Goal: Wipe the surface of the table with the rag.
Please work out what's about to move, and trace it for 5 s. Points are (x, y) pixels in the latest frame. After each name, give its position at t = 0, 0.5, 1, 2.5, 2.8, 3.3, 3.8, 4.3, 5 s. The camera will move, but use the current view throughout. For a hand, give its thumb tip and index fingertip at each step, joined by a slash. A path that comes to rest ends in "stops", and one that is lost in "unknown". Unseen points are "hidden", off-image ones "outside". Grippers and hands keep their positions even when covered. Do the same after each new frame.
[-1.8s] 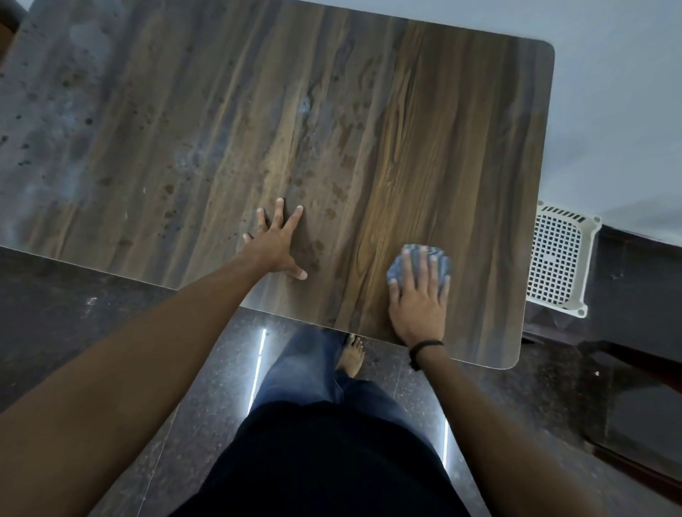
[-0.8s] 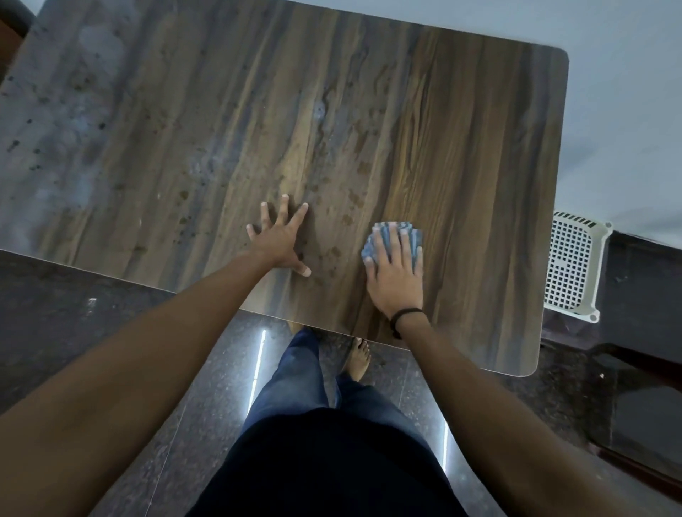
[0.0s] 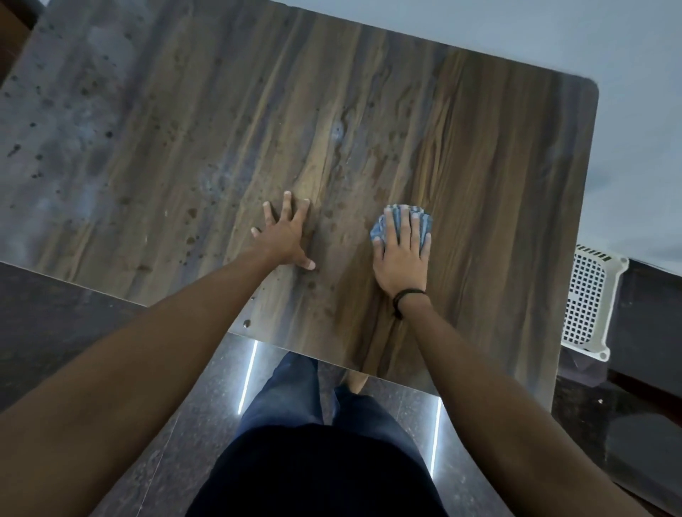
blue patterned rag: (402, 228) (370, 227) (376, 196) (428, 114) (427, 106) (433, 83) (417, 79) (412, 64) (422, 76)
left hand: (312, 271)/(304, 202) (307, 250)/(300, 182) (312, 202)/(307, 136) (335, 162)/(336, 97) (346, 141)/(340, 80) (349, 130)/(342, 69) stops
right hand: (380, 239)/(390, 211) (354, 246)/(354, 215) (361, 212)/(361, 185) (407, 121)/(421, 99) (408, 116)/(417, 94) (412, 90)/(426, 69) (397, 89)/(408, 66) (398, 76)/(403, 54) (400, 84)/(412, 64)

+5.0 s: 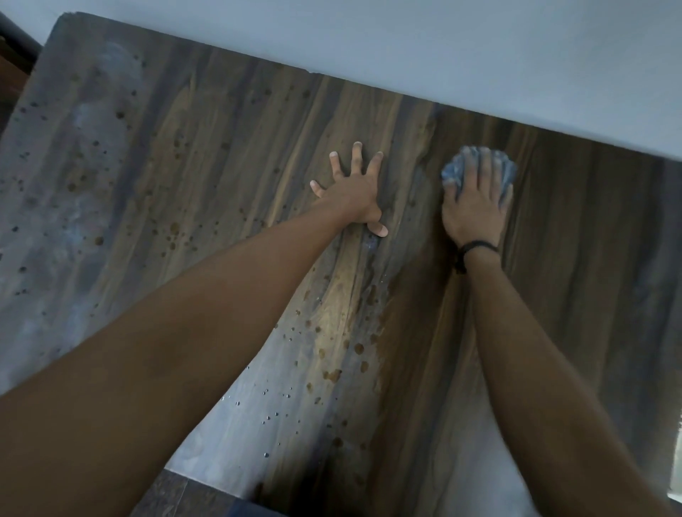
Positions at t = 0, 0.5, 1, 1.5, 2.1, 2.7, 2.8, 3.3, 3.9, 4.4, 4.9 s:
blue patterned rag: (478, 172) (440, 206) (448, 184) (410, 195) (436, 187) (397, 275) (419, 258) (356, 311) (355, 335) (347, 404) (375, 428)
left hand: (380, 236)/(374, 156) (383, 245)/(367, 165) (334, 282)/(333, 201) (333, 283)/(332, 201) (334, 282)/(332, 202) (316, 336)/(317, 243) (307, 347)/(313, 258) (298, 364)/(304, 272) (285, 387)/(285, 291) (270, 426)/(274, 327) (264, 460)/(263, 363)
right hand: (450, 181)/(466, 153) (423, 219)/(430, 187) (424, 192)/(438, 164) (385, 211)/(395, 178) (410, 203)/(421, 170) (377, 293)/(383, 259) (389, 268)/(405, 236) (338, 334)/(338, 297) (329, 350)/(341, 314) (335, 428)/(328, 390) (349, 439)/(363, 401)

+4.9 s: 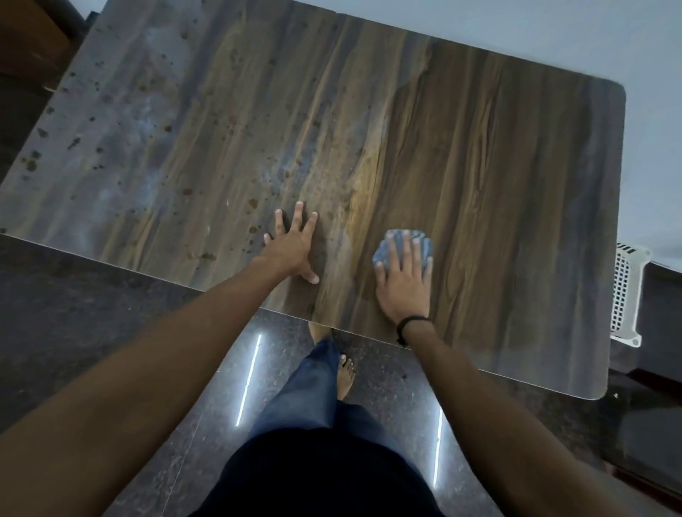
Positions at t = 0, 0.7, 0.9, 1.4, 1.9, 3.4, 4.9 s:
blue patterned rag: (403, 253) (422, 302) (386, 294) (371, 253) (326, 284) (330, 209) (369, 129)
left hand: (315, 286)/(311, 215) (311, 300)/(307, 226) (312, 299)/(307, 226) (293, 288)/(283, 219) (285, 288)/(281, 217) (286, 247)/(283, 172) (302, 184)/(303, 121)
right hand: (383, 263)/(392, 236) (400, 310)/(413, 284) (375, 312)/(369, 285) (353, 266)/(357, 238) (317, 305)/(306, 277) (316, 226)/(317, 199) (354, 142)/(357, 119)

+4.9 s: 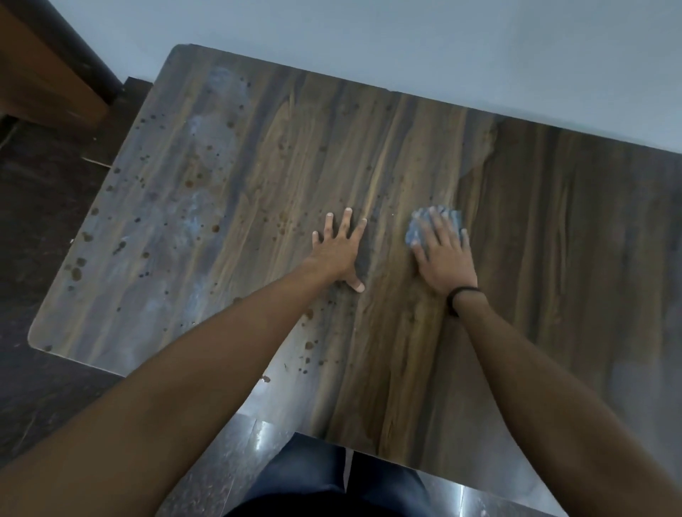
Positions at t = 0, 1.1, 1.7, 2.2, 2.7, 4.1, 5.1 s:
blue patterned rag: (434, 229) (471, 212) (466, 170) (449, 168) (465, 165) (427, 116) (441, 125)
left hand: (360, 291)/(359, 218) (384, 244)/(381, 173) (383, 244)/(379, 173) (395, 216)/(392, 149) stops
right hand: (417, 243)/(419, 216) (449, 221)/(460, 197) (445, 179)/(454, 156) (435, 181)/(438, 156) (443, 176)/(452, 152) (408, 127)/(411, 103) (424, 136)/(430, 112)

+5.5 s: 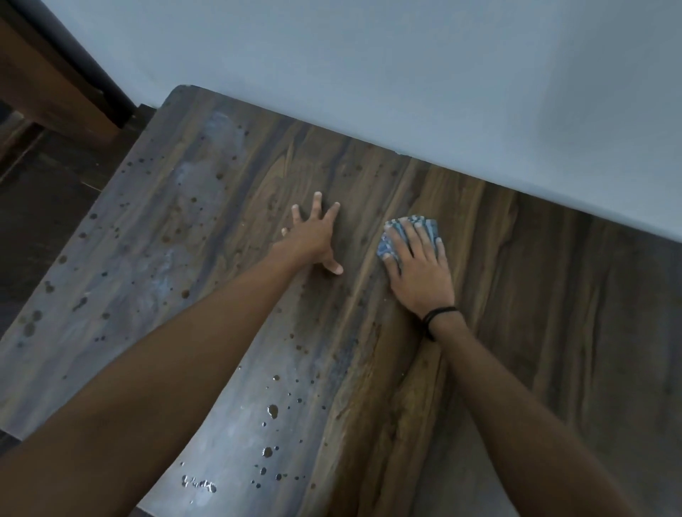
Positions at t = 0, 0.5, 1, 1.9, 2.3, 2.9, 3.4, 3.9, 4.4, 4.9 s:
blue patterned rag: (409, 240) (405, 233) (454, 229) (387, 305) (405, 303) (376, 352) (292, 472) (304, 487) (264, 503) (287, 456)
left hand: (338, 274)/(333, 201) (336, 278)/(333, 205) (335, 277)/(333, 205) (307, 349)/(316, 265) (289, 368)/(299, 277) (273, 398)/(277, 302) (240, 453)/(251, 356) (199, 489)/(219, 385) stops
right hand: (389, 255)/(392, 228) (387, 249)/(391, 221) (433, 236)/(444, 212) (375, 323)/(373, 291) (384, 313)/(396, 284) (356, 364)/(367, 332) (277, 500)/(273, 458) (284, 507)/(290, 465) outside/(246, 482) (266, 475)/(271, 435)

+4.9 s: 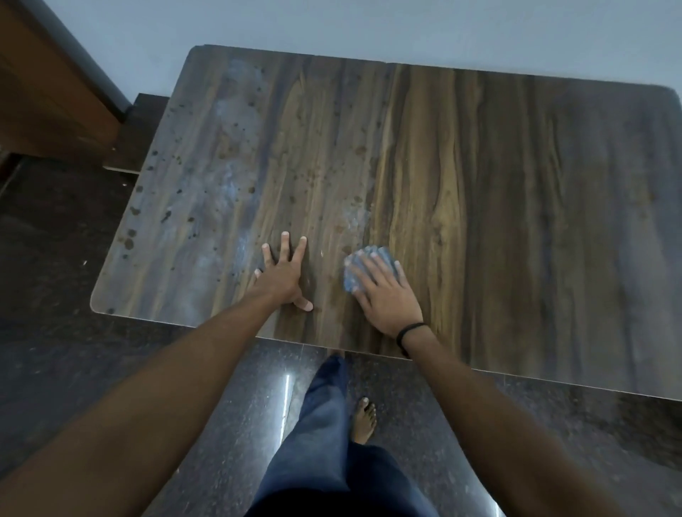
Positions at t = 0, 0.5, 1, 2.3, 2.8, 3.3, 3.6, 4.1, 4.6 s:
blue patterned rag: (370, 270) (359, 262) (360, 232) (358, 194) (387, 156) (370, 154) (373, 127) (393, 99) (387, 79)
left hand: (309, 312)/(302, 240) (316, 300)/(299, 230) (313, 256)/(314, 192) (315, 224)/(314, 164) (321, 192)/(317, 131) (324, 178)/(323, 124) (328, 151)/(326, 96) (329, 149)/(335, 92) (329, 151)/(335, 94)
right hand: (358, 287)/(353, 262) (347, 280)/(340, 254) (353, 247)/(343, 225) (349, 210)/(343, 189) (371, 167)/(374, 145) (359, 169)/(354, 149) (360, 139)/(358, 119) (382, 108)/(381, 90) (375, 89)/(376, 72)

